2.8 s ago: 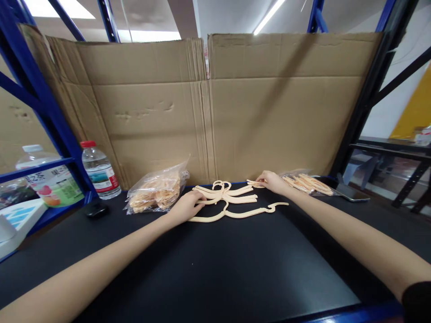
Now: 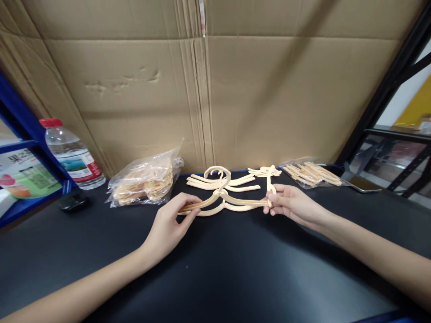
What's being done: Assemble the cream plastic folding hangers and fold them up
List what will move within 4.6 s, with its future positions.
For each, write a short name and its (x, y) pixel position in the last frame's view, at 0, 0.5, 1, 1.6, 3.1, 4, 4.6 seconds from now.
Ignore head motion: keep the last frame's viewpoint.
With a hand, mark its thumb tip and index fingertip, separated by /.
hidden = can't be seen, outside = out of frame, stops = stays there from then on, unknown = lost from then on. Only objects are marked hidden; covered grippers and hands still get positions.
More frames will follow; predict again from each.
cream plastic hanger body: (220, 192) (221, 191) (223, 195) (220, 188) (224, 206) stops
small cream hook-ended hanger arm: (269, 184) (271, 184) (269, 185) (276, 179) (280, 198) stops
left hand: (198, 209)/(200, 206) (199, 209)/(200, 206) (199, 209)/(201, 207) (199, 210)/(201, 209) (193, 217)/(194, 222) (188, 213)/(196, 209) (186, 217)/(198, 205)
right hand: (265, 195)/(271, 200) (267, 191)/(267, 196) (266, 191)/(270, 200) (268, 191)/(273, 196) (281, 201)/(283, 201) (279, 197)/(272, 196) (283, 196)/(275, 195)

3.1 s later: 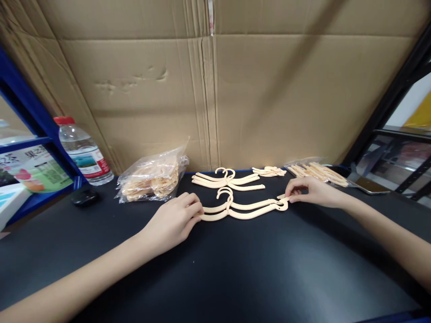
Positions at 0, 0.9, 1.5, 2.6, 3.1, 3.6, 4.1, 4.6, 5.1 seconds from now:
left hand: (199, 213)/(199, 218) (194, 209)/(201, 206) (192, 213)/(203, 202) (189, 200)/(191, 198) (189, 200)/(192, 199) (189, 198)/(192, 197) (187, 198)/(192, 197) (195, 196)/(201, 190) (205, 187)/(211, 185)
right hand: (286, 200)/(288, 200) (284, 196)/(277, 195) (288, 195)/(280, 194) (298, 184)/(289, 185) (298, 183)/(288, 185) (298, 183)/(288, 185) (297, 183)/(288, 186) (292, 178)/(283, 181) (272, 165)/(275, 165)

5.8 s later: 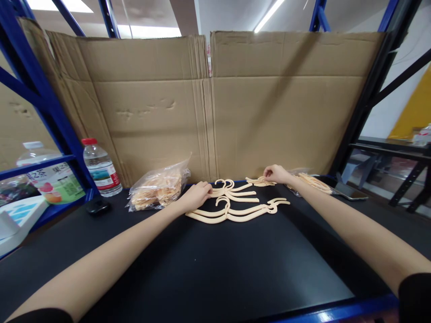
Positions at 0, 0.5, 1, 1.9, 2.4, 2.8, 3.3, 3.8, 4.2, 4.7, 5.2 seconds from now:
cream plastic hanger body: (225, 193) (226, 187) (224, 196) (225, 200) (225, 199) (226, 200) (222, 192) (219, 190) (224, 202) (227, 209) (227, 205)
small cream hook-ended hanger arm: (263, 179) (270, 163) (270, 188) (270, 192) (268, 191) (268, 189) (271, 186) (273, 186) (273, 199) stops
left hand: (213, 195)/(211, 195) (208, 186)/(214, 184) (207, 209)/(211, 207) (208, 211)/(213, 208) (208, 211)/(212, 209) (209, 211)/(213, 210) (208, 211)/(213, 206) (207, 208)/(210, 203) (203, 210)/(204, 212) (206, 219)/(208, 223) (205, 215)/(209, 218)
right hand: (261, 174)/(264, 176) (272, 173)/(273, 169) (263, 197)/(265, 195) (264, 198)/(267, 201) (262, 200)/(267, 203) (261, 199)/(267, 202) (260, 196)/(266, 198) (264, 193)/(264, 189) (276, 198)/(277, 197) (274, 207)/(276, 207) (273, 203)/(275, 204)

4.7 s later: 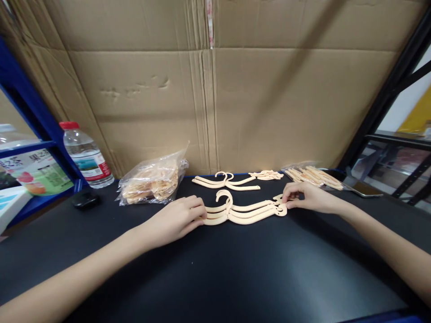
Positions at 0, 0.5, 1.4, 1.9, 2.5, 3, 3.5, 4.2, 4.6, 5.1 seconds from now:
cream plastic hanger with end hook: (228, 217) (228, 217) (230, 211) (230, 212) (230, 211) (227, 209) stops
cream plastic hanger body: (226, 186) (226, 186) (226, 186) (226, 186) (226, 186) (226, 186) (226, 186) (226, 186) (226, 187) (223, 164)
small cream hook-ended hanger arm: hidden hidden hidden hidden hidden hidden hidden hidden (261, 174) (262, 164)
left hand: (205, 218)/(206, 223) (203, 213)/(208, 217) (203, 216)/(211, 201) (201, 208)/(209, 201) (207, 220)/(213, 205) (200, 212)/(207, 206) (198, 212)/(207, 205) (204, 190)/(213, 185) (214, 185)/(214, 183) (213, 172)/(212, 172)
right hand: (283, 205)/(283, 205) (281, 200)/(283, 201) (271, 210)/(264, 192) (286, 180)/(279, 178) (284, 188)/(280, 188) (281, 214)/(270, 195) (278, 211)/(270, 198) (274, 167)/(272, 168) (260, 173)/(259, 171) (261, 161)/(263, 163)

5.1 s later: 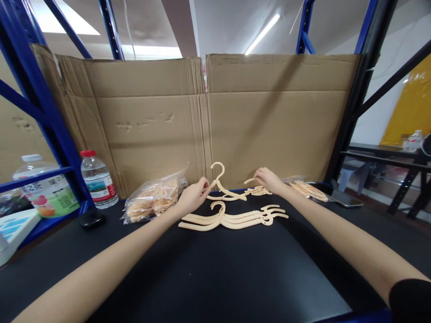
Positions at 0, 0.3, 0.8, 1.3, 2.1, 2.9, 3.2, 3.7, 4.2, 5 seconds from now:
cream plastic hanger body: (218, 182) (212, 197) (215, 207) (214, 208) (215, 209) (216, 212) (217, 213) (216, 213) (213, 205) (218, 218)
small cream hook-ended hanger arm: (253, 180) (261, 173) (262, 193) (263, 195) (261, 197) (261, 199) (261, 200) (260, 199) (263, 196) (267, 221)
left hand: (209, 189)/(209, 189) (206, 209)/(205, 205) (209, 220)/(210, 215) (209, 220)/(210, 217) (209, 221)/(210, 219) (209, 222)/(210, 221) (209, 223)/(210, 221) (209, 223)/(210, 222) (208, 222)/(210, 215) (208, 228)/(211, 226)
right hand: (252, 178)/(254, 180) (263, 173)/(263, 178) (259, 201)/(258, 196) (260, 202)/(262, 206) (257, 207)/(261, 210) (255, 209)/(255, 213) (254, 210)/(252, 215) (251, 208)/(257, 211) (254, 205)/(256, 205) (274, 225)/(269, 223)

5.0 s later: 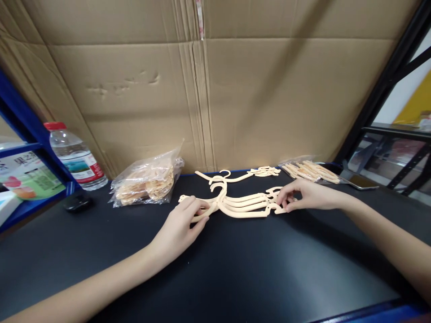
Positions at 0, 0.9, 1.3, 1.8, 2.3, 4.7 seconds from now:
small cream hook-ended hanger arm: (279, 208) (281, 199) (289, 199) stops
left hand: (207, 215)/(210, 212) (204, 218)/(215, 211) (201, 216)/(208, 200) (201, 215)/(210, 198) (204, 218)/(216, 205) (216, 175)/(214, 171)
right hand: (284, 212)/(278, 208) (277, 197)/(265, 195) (258, 220)/(249, 195) (259, 213)/(249, 193) (259, 227)/(251, 232) unknown

